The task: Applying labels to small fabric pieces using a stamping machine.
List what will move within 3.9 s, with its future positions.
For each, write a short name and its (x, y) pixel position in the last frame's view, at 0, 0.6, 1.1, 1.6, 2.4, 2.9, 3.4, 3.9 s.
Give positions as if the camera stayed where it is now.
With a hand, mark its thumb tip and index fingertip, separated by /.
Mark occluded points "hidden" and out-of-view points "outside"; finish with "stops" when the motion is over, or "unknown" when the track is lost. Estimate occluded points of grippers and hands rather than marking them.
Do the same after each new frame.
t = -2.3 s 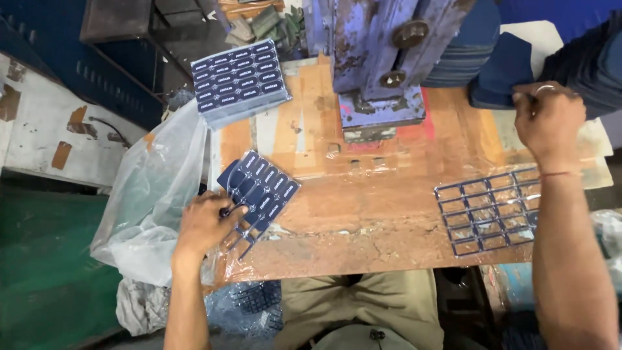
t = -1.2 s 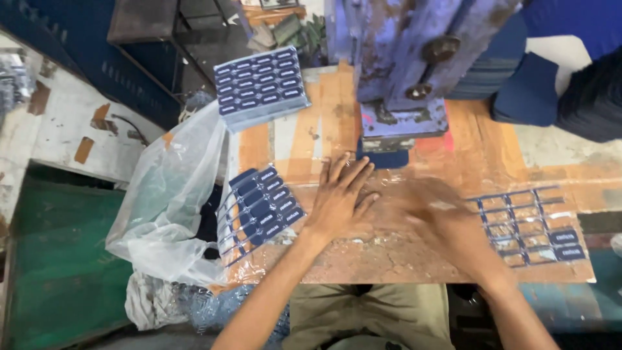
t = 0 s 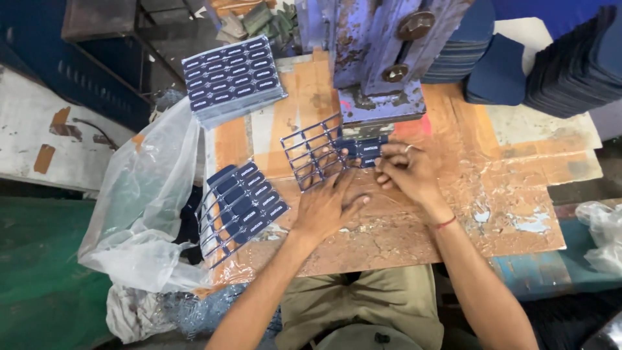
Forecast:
navy label sheet, partly used: (241, 211) (241, 211) (241, 211) (241, 211) (241, 211) (241, 211) (260, 196) (334, 224)
navy label sheet, mostly empty grid: (326, 151) (325, 151) (322, 147) (320, 149) (316, 146) (316, 147) (315, 140) (315, 140)
navy fabric piece: (238, 199) (238, 199) (238, 199) (238, 199) (238, 199) (238, 199) (258, 191) (321, 220)
left hand: (368, 203)/(353, 164) (364, 196)/(347, 157) (364, 196)/(346, 160) (360, 192)/(347, 159) (362, 190)/(343, 154) (362, 190)/(344, 155) (284, 195)/(252, 158) (324, 225)/(295, 190)
right hand: (381, 164)/(379, 151) (375, 157)/(379, 149) (377, 160)/(378, 148) (375, 163)/(376, 151) (372, 161)/(375, 150) (372, 160)/(374, 149) (410, 198)/(408, 185) (366, 228)/(360, 202)

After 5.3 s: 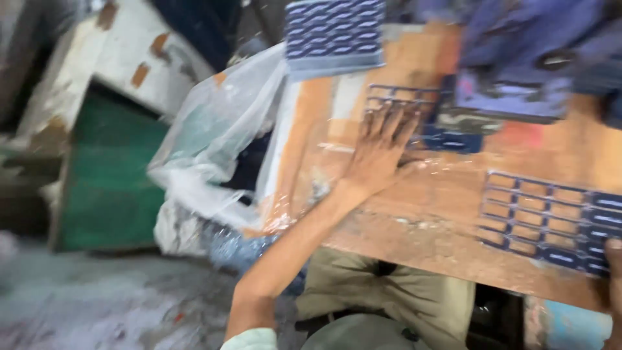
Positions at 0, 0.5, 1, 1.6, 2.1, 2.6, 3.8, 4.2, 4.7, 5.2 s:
navy label sheet, partly used: (559, 224) (583, 252) (583, 252) (583, 252) (609, 278) (412, 183) (408, 114) stops
navy label sheet, mostly empty grid: (408, 102) (373, 181) (313, 154) (308, 165) (308, 165) (308, 165) (308, 165) (308, 165) (345, 210) (355, 218)
navy fabric piece: (453, 139) (427, 200) (343, 149) (338, 149) (338, 149) (338, 149) (338, 149) (338, 149) (373, 177) (388, 190)
navy fabric piece: hidden outside (439, 200) (451, 150) (443, 152) (447, 150) (445, 155) (446, 156) (443, 151) (443, 151)
left hand: (419, 166)/(409, 117) (376, 223)/(388, 210) (327, 182)/(317, 160) (435, 192)/(434, 158) (431, 189)/(426, 158) (424, 196)/(423, 156) (433, 190)/(426, 149) (432, 190)/(429, 152) (364, 177)/(353, 150) (383, 166)/(382, 167)
right hand: (613, 249)/(610, 246) outside (458, 266)/(478, 235) (444, 189)/(459, 164) outside (459, 211)/(458, 190) (483, 147)/(486, 152) (486, 149)/(487, 149) (465, 212)/(465, 199) (403, 240)/(403, 234)

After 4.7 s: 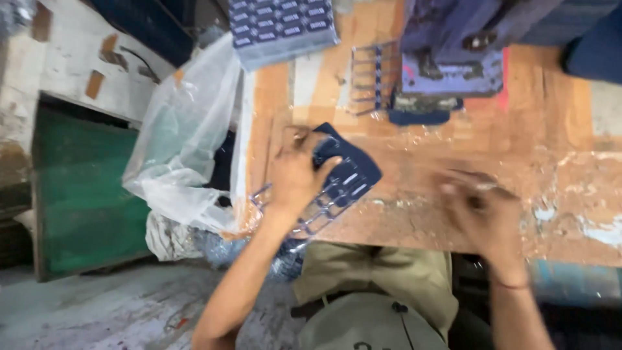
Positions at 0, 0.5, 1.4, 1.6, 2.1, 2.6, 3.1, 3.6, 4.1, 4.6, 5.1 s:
navy label sheet, partly used: (375, 80) (375, 80) (375, 80) (375, 80) (406, 162) (286, 144) (287, 149) (286, 161) stops
navy label sheet, mostly empty grid: (321, 202) (331, 209) (519, 210) (510, 213) (527, 197) (572, 215) (572, 215) (572, 215) (572, 215) (572, 215) (518, 234)
navy fabric piece: (345, 163) (361, 176) hidden hidden hidden hidden hidden hidden hidden hidden hidden
navy fabric piece: (420, 116) (420, 116) (420, 116) (420, 116) (417, 172) (296, 168) (299, 172) (292, 172) stops
navy fabric piece: hidden hidden hidden hidden outside outside outside outside (424, 125) stops
left hand: (338, 162)/(322, 135) (354, 151)/(355, 149) (284, 153)/(266, 122) (384, 160)/(367, 102) (373, 201)/(398, 174) (293, 206)/(282, 170) (300, 199)/(284, 171) (295, 208)/(279, 178) (404, 173)/(398, 129) (412, 167)/(405, 130) (411, 168)/(404, 130)
right hand: (447, 187)/(446, 172) (385, 224)/(384, 218) (596, 192)/(603, 176) (606, 207)/(617, 186) (575, 137)/(564, 111) (618, 123)/(610, 111) outside outside (435, 170)/(444, 132) (476, 187)/(509, 154) (527, 232)/(528, 207)

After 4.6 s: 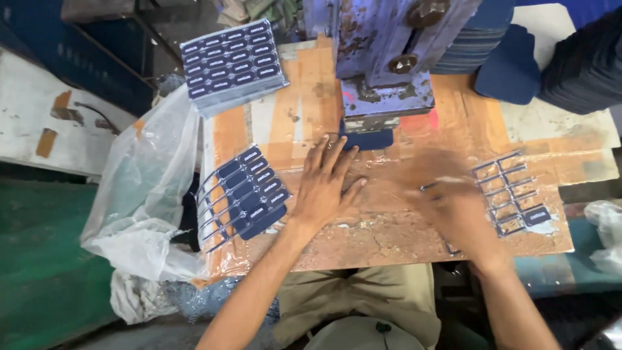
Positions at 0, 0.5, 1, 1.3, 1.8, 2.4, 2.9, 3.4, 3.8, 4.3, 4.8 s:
navy label sheet, partly used: (242, 196) (242, 196) (242, 196) (242, 196) (242, 196) (242, 196) (242, 196) (242, 196) (242, 196) (293, 214) (323, 227)
navy label sheet, mostly empty grid: (505, 197) (455, 227) (314, 140) (316, 128) (314, 123) (312, 127) (313, 122) stops
navy fabric piece: (253, 202) (253, 202) (253, 202) (253, 202) (253, 202) (253, 202) (253, 202) (253, 202) (253, 202) (296, 209) (347, 214)
left hand: (365, 180)/(353, 148) (364, 182)/(352, 148) (363, 185)/(349, 151) (359, 162)/(341, 142) (352, 141)/(337, 128) (352, 141)/(334, 122) (350, 142)/(337, 135) (349, 142)/(336, 140) (346, 152)/(333, 138) (292, 195)/(279, 180) (336, 190)/(345, 188)
right hand: (421, 191)/(443, 158) (464, 224)/(461, 202) (380, 138)/(377, 127) (382, 134)/(387, 130) (376, 134)/(385, 138) (372, 173)/(378, 142) (370, 170)/(375, 142) (371, 171)/(374, 140) (380, 181)/(382, 151) (388, 218)/(396, 184) (368, 200)/(363, 192)

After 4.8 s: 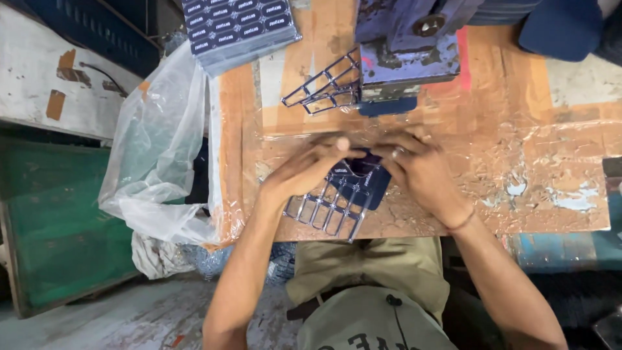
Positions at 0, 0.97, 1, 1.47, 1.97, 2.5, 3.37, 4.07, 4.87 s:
navy label sheet, partly used: (335, 194) (483, 147) (483, 146) (524, 173) (524, 173) (524, 173) (508, 192) (356, 118) (353, 121)
navy label sheet, mostly empty grid: (326, 86) (326, 86) (326, 86) (329, 82) (247, 154) (246, 169) stops
navy fabric piece: (388, 106) (388, 106) (388, 106) (388, 106) (291, 153) (281, 153) stops
navy fabric piece: hidden hidden hidden (569, 12) (468, 62) (390, 100) (389, 98) (396, 93) (394, 91)
left hand: (351, 156)/(361, 155) (286, 144)/(251, 110) (307, 141)/(271, 101) (338, 134)/(348, 126) (256, 202)/(252, 185) (378, 148)/(367, 106) (379, 148)/(368, 108) stops
right hand: (386, 168)/(380, 159) (496, 134)/(497, 128) (500, 134)/(500, 128) (562, 115)/(606, 83) unknown

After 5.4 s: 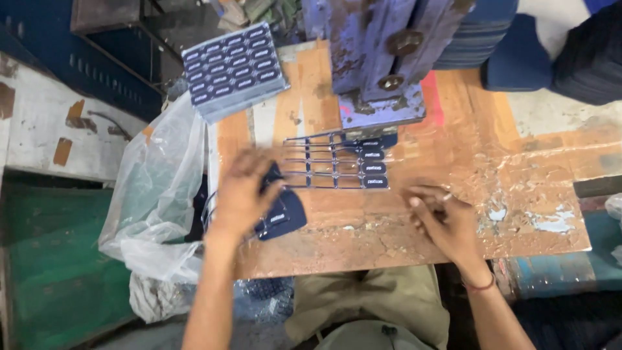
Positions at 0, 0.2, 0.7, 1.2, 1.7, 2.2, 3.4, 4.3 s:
navy label sheet, partly used: (336, 161) (336, 161) (336, 161) (336, 161) (336, 161) (358, 163) (250, 231) (250, 231)
navy label sheet, mostly empty grid: (264, 212) (277, 235) (271, 245) (302, 311) hidden hidden hidden hidden
full navy label sheet: (231, 64) (231, 64) (231, 64) (231, 64) (231, 64) (231, 64) (231, 64) (268, 104)
navy fabric piece: (280, 206) (290, 209) (297, 217) (299, 217) (215, 204) hidden hidden hidden
left hand: (290, 191)/(286, 163) (279, 202)/(265, 173) (288, 193)/(286, 188) (294, 185)/(291, 191) (264, 230)/(265, 219) (374, 134)/(341, 99) (369, 182)/(354, 143) (279, 148)/(286, 133)
right hand: (413, 200)/(410, 188) (403, 206)/(403, 195) (311, 219)/(313, 211) outside (334, 319)/(324, 312) (463, 200)/(471, 197) (386, 183)/(395, 144) (419, 219)/(422, 202)

